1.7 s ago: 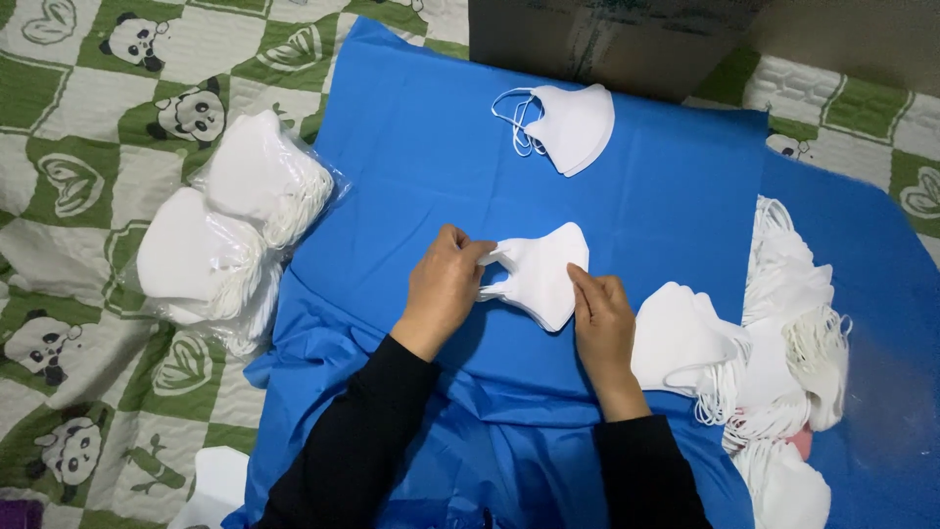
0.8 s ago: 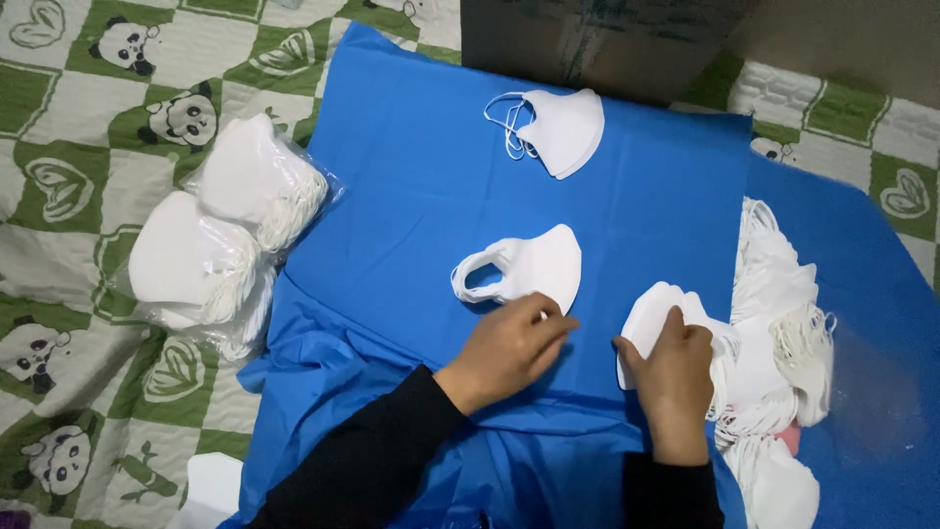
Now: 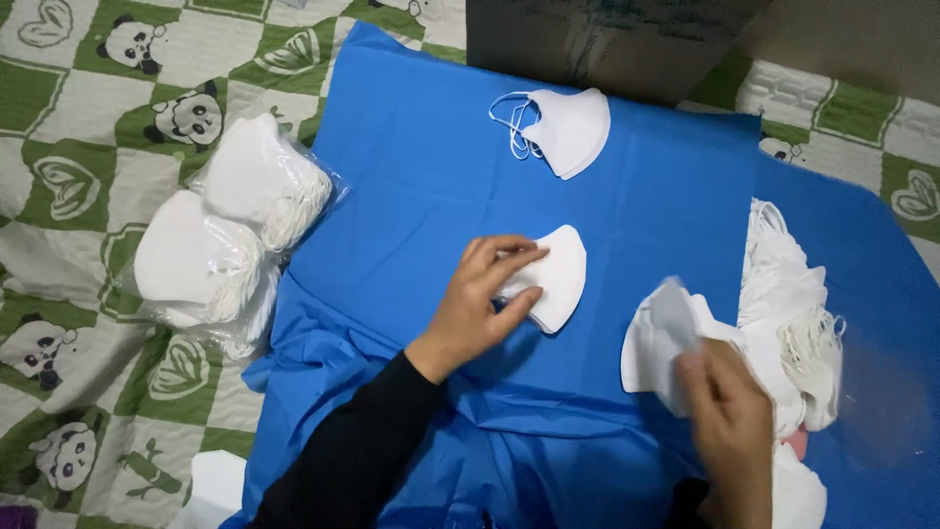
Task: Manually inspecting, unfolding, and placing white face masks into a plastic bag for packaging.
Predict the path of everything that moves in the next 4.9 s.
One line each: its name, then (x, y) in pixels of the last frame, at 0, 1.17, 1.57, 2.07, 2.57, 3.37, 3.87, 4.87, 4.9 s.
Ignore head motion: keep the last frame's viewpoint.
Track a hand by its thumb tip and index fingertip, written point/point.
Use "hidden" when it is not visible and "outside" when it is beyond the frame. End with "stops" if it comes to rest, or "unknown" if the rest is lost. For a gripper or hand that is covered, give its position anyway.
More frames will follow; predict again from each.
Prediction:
stack of white face masks: (551, 278) (539, 280) (542, 281) (548, 290) (553, 338) (551, 335) (552, 336) (546, 327) (546, 326)
white face mask: (668, 341) (544, 274) hidden hidden hidden hidden hidden hidden hidden
left hand: (539, 299)/(550, 259) (488, 253)/(496, 236) (534, 257)/(504, 229) (534, 297)/(525, 266) (538, 329)/(556, 306) (541, 328)/(557, 312) (538, 341)/(547, 312) (533, 337)/(537, 306) (533, 339)/(535, 304)
right hand: (687, 362)/(681, 352) (574, 291)/(590, 259) (567, 293)/(594, 266) (563, 304)/(595, 273) (568, 357)/(575, 307) (552, 360)/(581, 296) (547, 371)/(575, 298) (559, 358)/(564, 305) (558, 357)/(563, 310)

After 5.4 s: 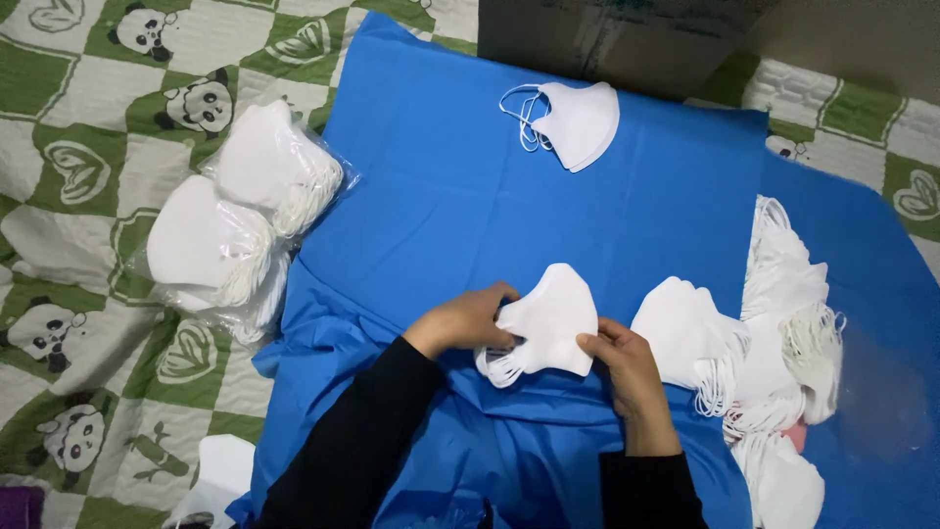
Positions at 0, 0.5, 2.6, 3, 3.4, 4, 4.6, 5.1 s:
stack of white face masks: (551, 320) (556, 317) (559, 318) (559, 318) (559, 318) (556, 316) (555, 321) (532, 324)
clear plastic bag: hidden hidden (910, 452) (634, 279) (598, 257) (492, 197) (498, 208) (537, 226)
left hand: (511, 347)/(515, 302) (502, 325)/(491, 297) (535, 296)/(529, 257) (543, 310)/(569, 272) (498, 255)/(514, 251) (507, 266)/(502, 254) (486, 263)/(497, 217) (515, 269)/(529, 260)
right hand: (582, 338)/(582, 323) (580, 333)/(592, 322) outside (738, 278)/(738, 260) (687, 256)/(686, 241) (561, 325)/(606, 294) (559, 330)/(591, 313) (550, 322)/(558, 298)

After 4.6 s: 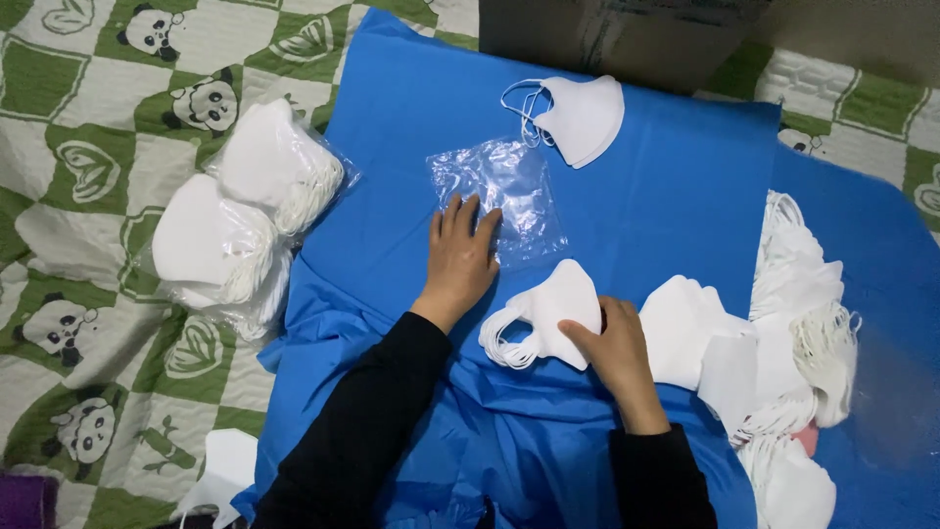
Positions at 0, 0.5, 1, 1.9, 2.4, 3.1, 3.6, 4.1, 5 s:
stack of white face masks: (555, 314) (529, 318) (537, 305) (529, 298) (526, 288) (537, 265) (544, 249) (542, 245) (532, 238)
clear plastic bag: (498, 201) (537, 219) (552, 221) (539, 222) (540, 223) (536, 230) (532, 235) (534, 248) (533, 252)
left hand: (487, 257)/(497, 211) (515, 263)/(529, 254) (523, 257)/(530, 247) (520, 279)/(505, 239) (499, 270)/(489, 230) (502, 281)/(503, 265) (512, 308)/(516, 291) (529, 330)/(539, 313) (527, 334)/(535, 311)
right hand: (560, 324)/(593, 306) (549, 316)/(557, 292) (553, 304)/(564, 276) (539, 356)/(532, 279) (563, 298)/(522, 267) (542, 273)/(522, 247) (552, 260)/(521, 221) (561, 275)/(523, 224) (529, 265)/(534, 219)

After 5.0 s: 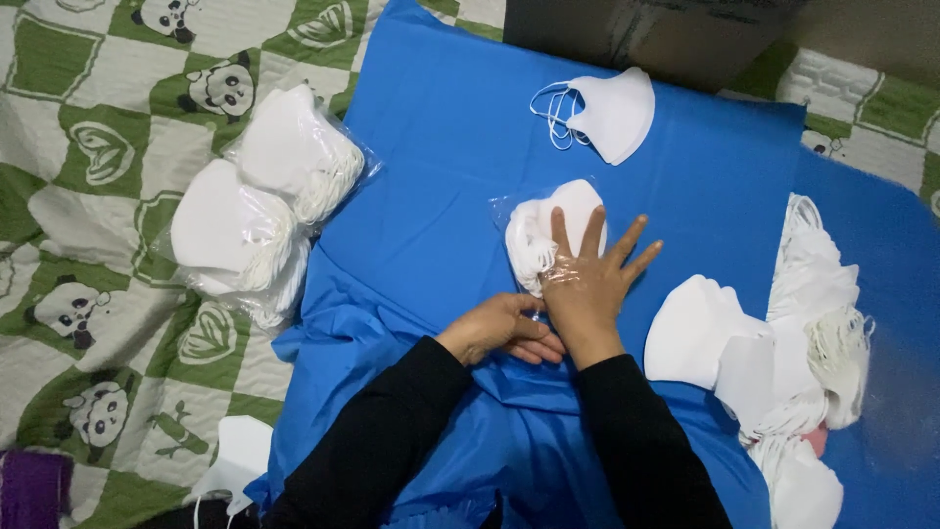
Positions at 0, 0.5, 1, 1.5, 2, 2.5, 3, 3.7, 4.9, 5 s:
left hand: (542, 328)/(550, 305) (534, 321)/(546, 302) (534, 299)/(496, 243) (512, 290)/(518, 282) (533, 289)/(543, 261) (535, 298)/(554, 250) (525, 258)/(528, 247) (523, 275)/(527, 272) (523, 265)/(502, 249) (526, 265)/(508, 251)
right hand: (547, 258)/(555, 212) (566, 274)/(544, 247) (553, 279)/(534, 247) (547, 278)/(528, 250) (568, 335)/(550, 307) (586, 332)/(572, 308) (542, 347)/(522, 311) (593, 322)/(579, 305) (593, 280)/(594, 284) (592, 281)/(594, 284)

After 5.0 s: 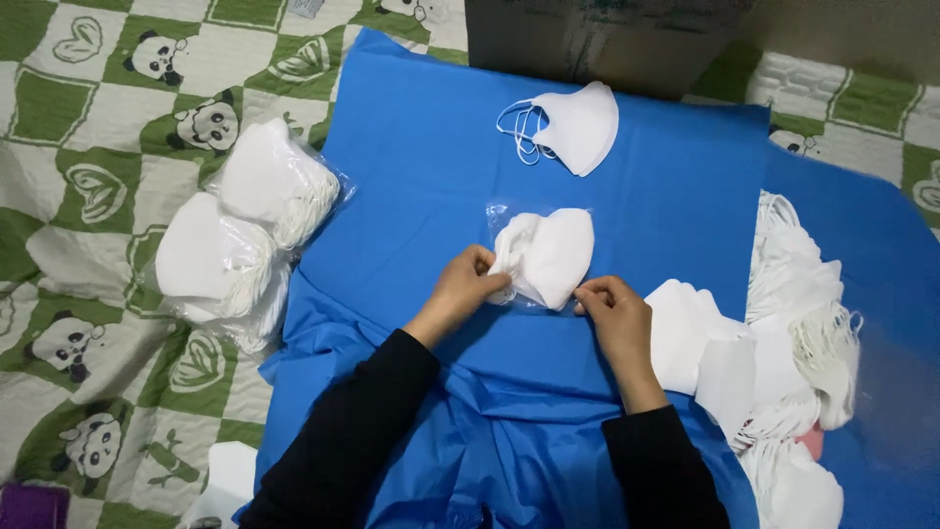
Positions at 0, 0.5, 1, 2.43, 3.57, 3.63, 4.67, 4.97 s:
stack of white face masks: (545, 257) (548, 266) (553, 279) (207, 241) stops
clear plastic bag: (540, 257) (545, 264) (550, 279) (203, 245) stops
white face mask: (726, 382) (726, 382) (726, 382) (726, 382) (726, 382) (726, 382) (762, 395) (591, 358)
left hand: (511, 281)/(495, 269) (512, 286)/(511, 264) (515, 305)/(524, 273) (462, 341)/(473, 300) (548, 350)/(565, 334) (548, 350)/(564, 335) (550, 350)/(563, 326) (545, 336)/(551, 269)
right hand: (577, 294)/(579, 296) (587, 296)/(614, 276) (586, 311)/(591, 314) (642, 510)/(634, 527) unknown

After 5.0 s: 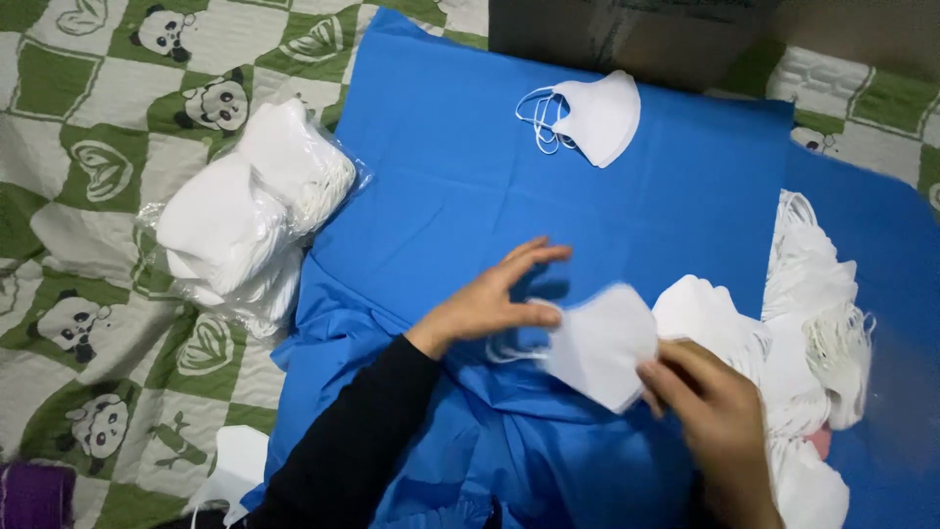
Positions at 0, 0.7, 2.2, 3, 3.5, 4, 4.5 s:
white face mask: (602, 347) (552, 284) (555, 282) (554, 294) (553, 286) (553, 283) hidden
white face mask: hidden (684, 330) (715, 340) (560, 279) stops
left hand: (558, 323)/(565, 256) (492, 269)/(494, 254) (520, 264)/(522, 245) (503, 271)/(498, 258) (489, 275)/(488, 256) (487, 276)/(486, 256) (500, 259)/(497, 240)
right hand: (650, 372)/(643, 359) (579, 298)/(589, 265) (725, 344)/(733, 344) (589, 287)/(606, 256) (580, 284)/(591, 254) (580, 282)/(594, 255) (640, 335)/(698, 298)

